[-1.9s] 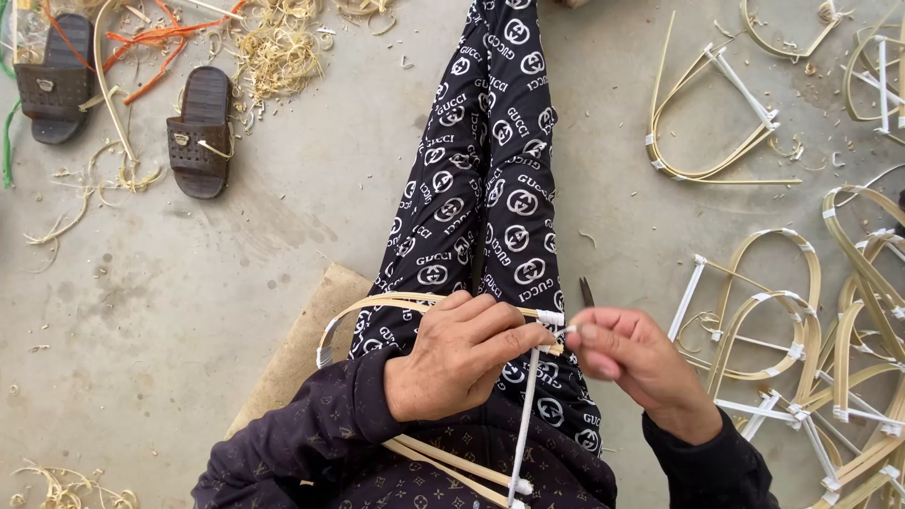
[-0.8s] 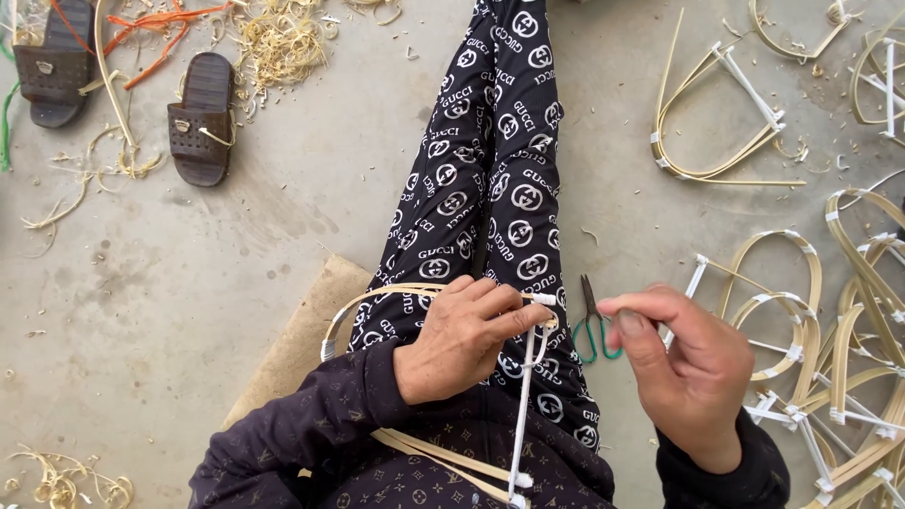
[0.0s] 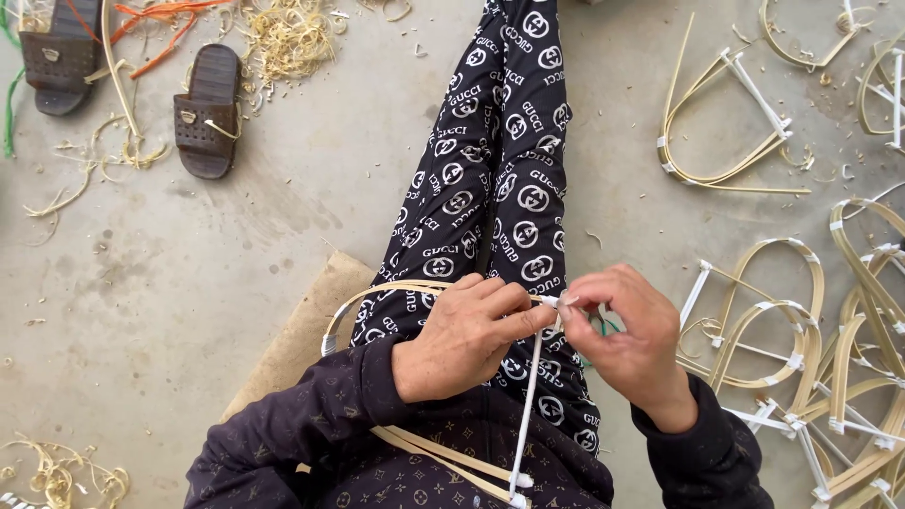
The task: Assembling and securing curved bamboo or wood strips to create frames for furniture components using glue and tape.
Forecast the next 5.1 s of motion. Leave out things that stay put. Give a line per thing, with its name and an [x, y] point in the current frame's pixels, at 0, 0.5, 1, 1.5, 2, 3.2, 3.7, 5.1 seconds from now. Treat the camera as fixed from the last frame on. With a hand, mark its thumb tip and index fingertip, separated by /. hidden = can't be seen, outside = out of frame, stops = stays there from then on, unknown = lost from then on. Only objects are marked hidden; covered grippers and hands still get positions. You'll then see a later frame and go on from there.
U-shaped bamboo frame with two white crossbars: [455, 382] [454, 376] [479, 376] [479, 396] [479, 405] [478, 409] [476, 410] [465, 392]
left hand: [517, 330]/[553, 314] [511, 315]/[552, 305] [521, 264]/[542, 252] [522, 285]/[546, 269] [530, 298]/[555, 281] [538, 307]/[561, 291] [534, 306]/[557, 292] [520, 287]/[541, 275]
right hand: [568, 305]/[576, 298] [559, 294]/[564, 296] [552, 288]/[566, 273] [564, 308]/[554, 293] [563, 321]/[561, 305] [571, 314]/[573, 304] [576, 321]/[578, 305] [557, 295]/[565, 274]

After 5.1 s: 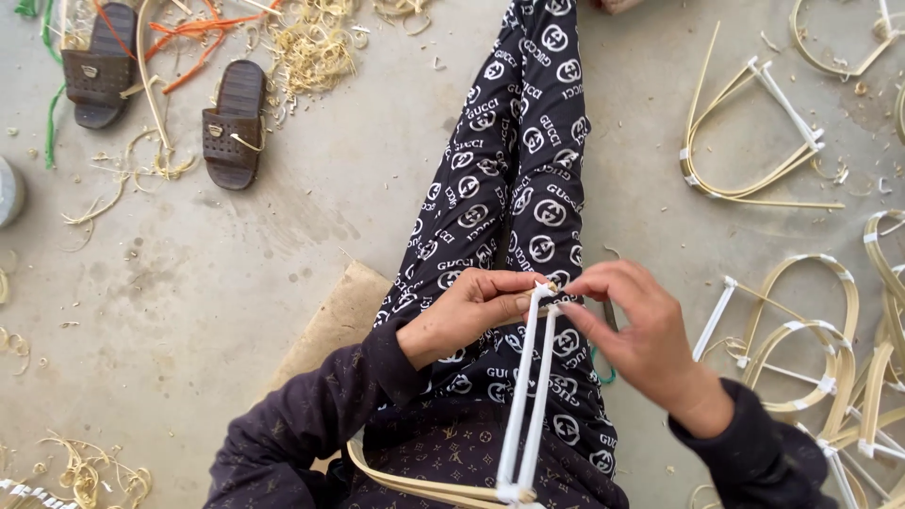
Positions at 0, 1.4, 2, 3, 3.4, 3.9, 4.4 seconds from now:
U-shaped bamboo frame with two white crossbars: [474, 403] [471, 436] [463, 434] [503, 338] [657, 195] [507, 150] [485, 193]
left hand: [531, 298]/[553, 286] [535, 339]/[556, 336] [524, 332]/[549, 325] [488, 218]/[518, 187] [517, 245]/[530, 147] [512, 275]/[536, 206] [440, 240]/[376, 171]
right hand: [568, 308]/[577, 286] [547, 346]/[554, 332] [566, 312]/[570, 302] [674, 234]/[658, 217] [495, 296]/[518, 224] [514, 260]/[530, 215] [485, 265]/[484, 249]

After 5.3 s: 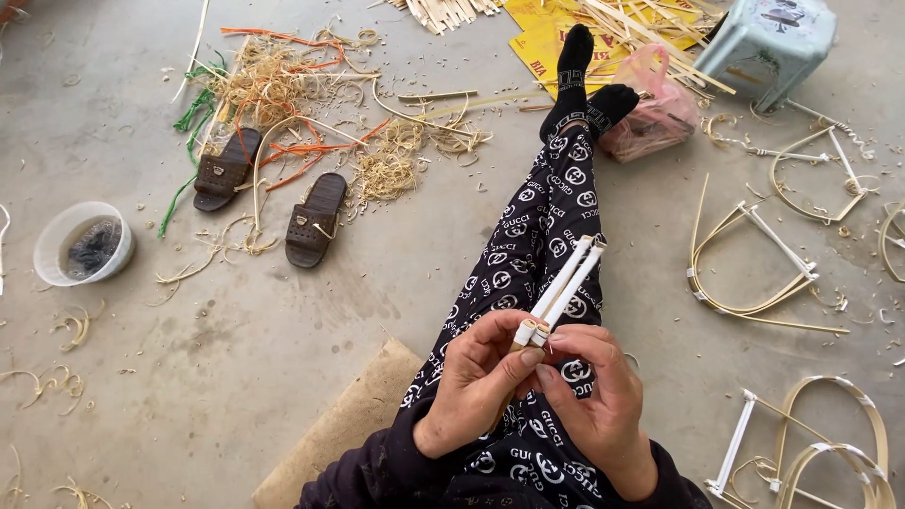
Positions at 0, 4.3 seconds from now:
U-shaped bamboo frame with two white crossbars: [549, 318] [460, 287]
left hand: [532, 350]/[542, 328] [460, 393]/[459, 383]
right hand: [544, 366]/[558, 338] [550, 407]/[562, 370]

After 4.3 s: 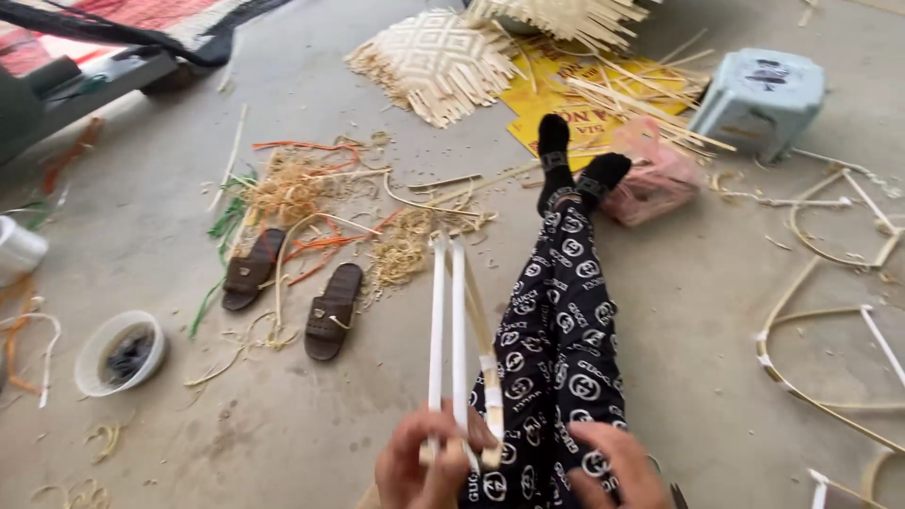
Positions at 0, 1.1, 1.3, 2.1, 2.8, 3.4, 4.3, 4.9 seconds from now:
U-shaped bamboo frame with two white crossbars: [460, 361] [495, 342] [508, 373] [555, 422] [501, 356] [555, 414] [527, 455] [506, 435]
green-handled scissors: hidden [694, 489] [671, 472] [584, 406] [673, 458] [652, 460] stops
left hand: [467, 465]/[465, 454] [496, 371]/[492, 341] [502, 368]/[506, 333] [541, 396]/[556, 370] [458, 381]/[474, 342] [469, 405]/[471, 346] [472, 362]/[471, 335] [464, 353]/[465, 330]

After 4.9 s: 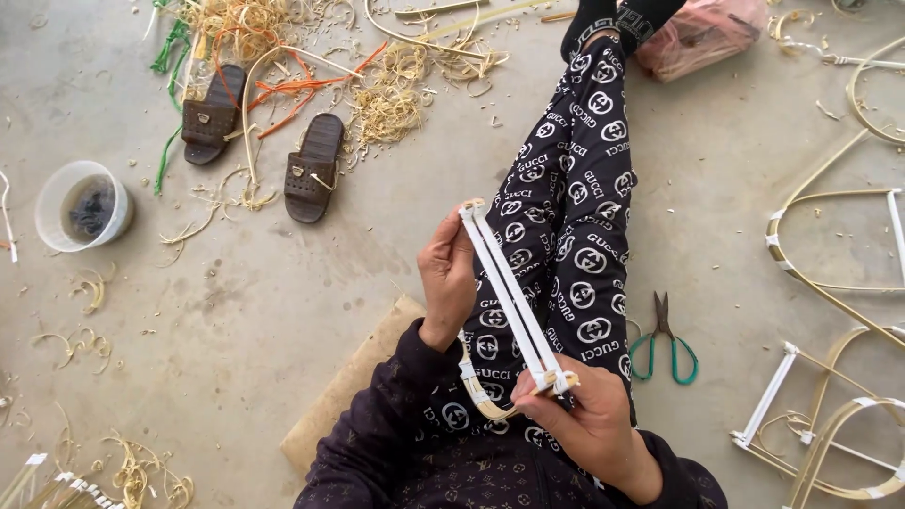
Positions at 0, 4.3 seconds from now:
right hand: [522, 402]/[524, 391] outside

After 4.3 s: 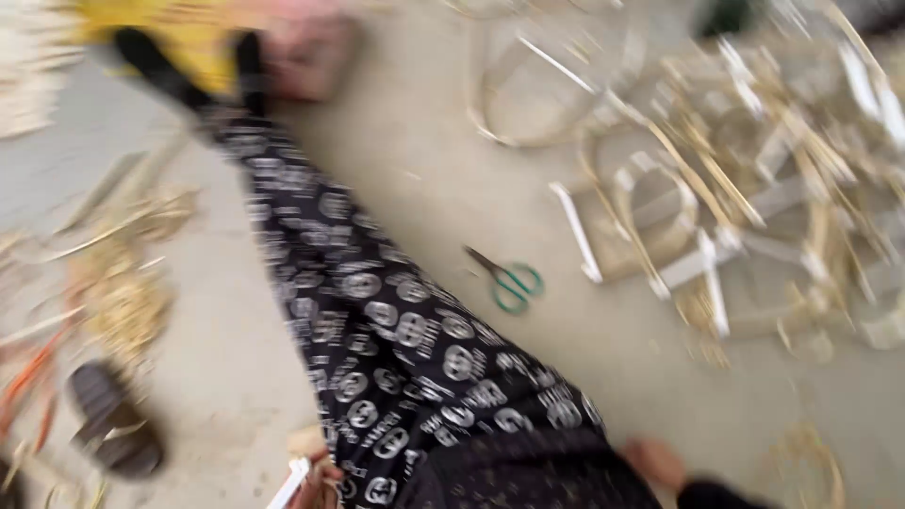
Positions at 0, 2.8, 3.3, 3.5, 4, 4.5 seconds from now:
U-shaped bamboo frame with two white crossbars: hidden outside outside outside outside [322, 505]
large knife with wooden handle: hidden outside [326, 488] [406, 385] [380, 467] [403, 390]

